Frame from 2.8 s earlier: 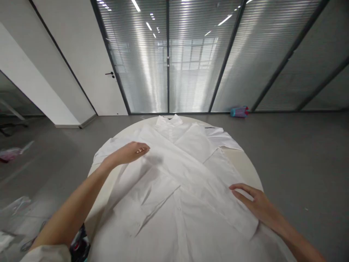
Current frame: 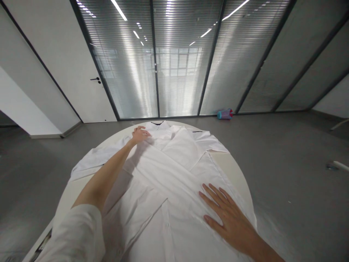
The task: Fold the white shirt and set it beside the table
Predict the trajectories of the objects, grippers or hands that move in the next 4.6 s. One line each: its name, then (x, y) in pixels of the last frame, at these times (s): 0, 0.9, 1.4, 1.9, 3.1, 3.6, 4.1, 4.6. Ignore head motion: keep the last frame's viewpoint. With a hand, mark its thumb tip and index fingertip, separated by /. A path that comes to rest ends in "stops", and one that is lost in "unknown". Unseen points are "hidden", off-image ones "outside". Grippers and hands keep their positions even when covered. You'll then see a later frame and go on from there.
white long-sleeved shirt: (166, 188) (167, 187) (167, 187) (167, 191) (169, 206) (161, 201) (155, 200) (151, 202)
left hand: (148, 135)/(150, 135) (161, 136)/(162, 130) (172, 140)/(172, 135) (191, 193)/(199, 179) (235, 232)/(251, 225) (218, 249)/(211, 249) (189, 260)/(187, 256) outside

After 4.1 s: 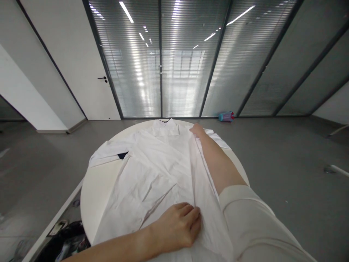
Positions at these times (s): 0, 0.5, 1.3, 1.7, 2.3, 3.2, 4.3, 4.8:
white long-sleeved shirt: (165, 186) (162, 186) (158, 188) (158, 188) (160, 192) (167, 193) (165, 189) (164, 189)
left hand: (198, 224)/(196, 223) (181, 238)/(186, 225) (167, 246)/(171, 235) outside/(189, 247) outside/(191, 256) (175, 251)/(174, 225) (179, 252)/(177, 222) (178, 253)/(176, 222)
right hand: (189, 130)/(192, 129) (177, 127)/(177, 126) (165, 130)/(165, 127) (162, 131)/(166, 126) (181, 169)/(177, 162) outside/(226, 261) outside outside

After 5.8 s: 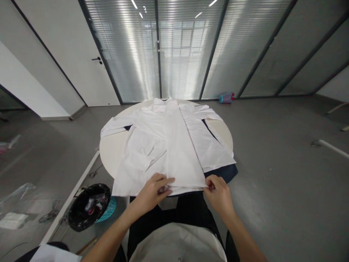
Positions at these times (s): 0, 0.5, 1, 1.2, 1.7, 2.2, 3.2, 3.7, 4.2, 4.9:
left hand: (170, 189)/(176, 178) (168, 190)/(175, 181) (174, 195)/(182, 185) (176, 198)/(182, 191) (170, 190)/(175, 186) (169, 186)/(176, 183) (181, 170)/(182, 170) (198, 171)/(201, 155) (198, 169)/(201, 153) (198, 187)/(209, 184)
right hand: (207, 183)/(208, 188) (207, 184)/(207, 188) (191, 183)/(183, 181) (190, 185)/(182, 185) (189, 185)/(182, 185) (188, 184)/(180, 184) (199, 155)/(201, 162) (179, 112)/(177, 115) (179, 98)/(177, 100) (167, 102)/(167, 104)

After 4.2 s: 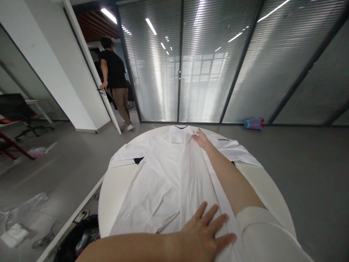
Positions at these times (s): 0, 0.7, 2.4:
white long-sleeved shirt: (176, 189) (174, 200) (177, 208)
left hand: outside/(236, 237) outside (127, 169)/(127, 170)
right hand: (199, 129)/(196, 130) (185, 134)/(184, 135) outside

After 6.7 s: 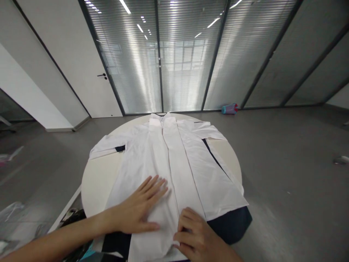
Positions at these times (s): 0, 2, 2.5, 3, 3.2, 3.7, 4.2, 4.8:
left hand: (158, 228)/(169, 188) (167, 124)/(161, 120) (160, 125)/(158, 121) (170, 154)/(175, 149) (173, 209)/(186, 191) outside/(204, 240) outside/(153, 246) outside/(152, 245)

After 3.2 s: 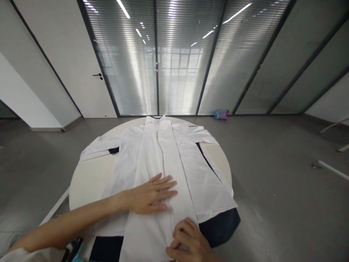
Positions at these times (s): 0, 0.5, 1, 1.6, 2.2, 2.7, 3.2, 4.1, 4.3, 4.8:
white long-sleeved shirt: (160, 176) (160, 181) (160, 182) (160, 182) (158, 183) (160, 181) (160, 181) (161, 169) (161, 160) (161, 162)
left hand: (165, 213)/(179, 194) outside/(195, 242) outside/(144, 252) outside/(143, 250) (119, 225)/(140, 211) (129, 237)/(152, 217) (129, 229)/(152, 216) (138, 189)/(145, 187) (147, 166)/(146, 173) (142, 178)/(143, 170)
right hand: (166, 257)/(168, 256) (212, 232)/(199, 241) (211, 248)/(191, 233) (208, 226)/(187, 217) (196, 207)/(188, 208) (200, 212)/(181, 207) (188, 219)/(173, 211) (178, 186)/(171, 176) (174, 162)/(172, 163) (180, 171)/(183, 176)

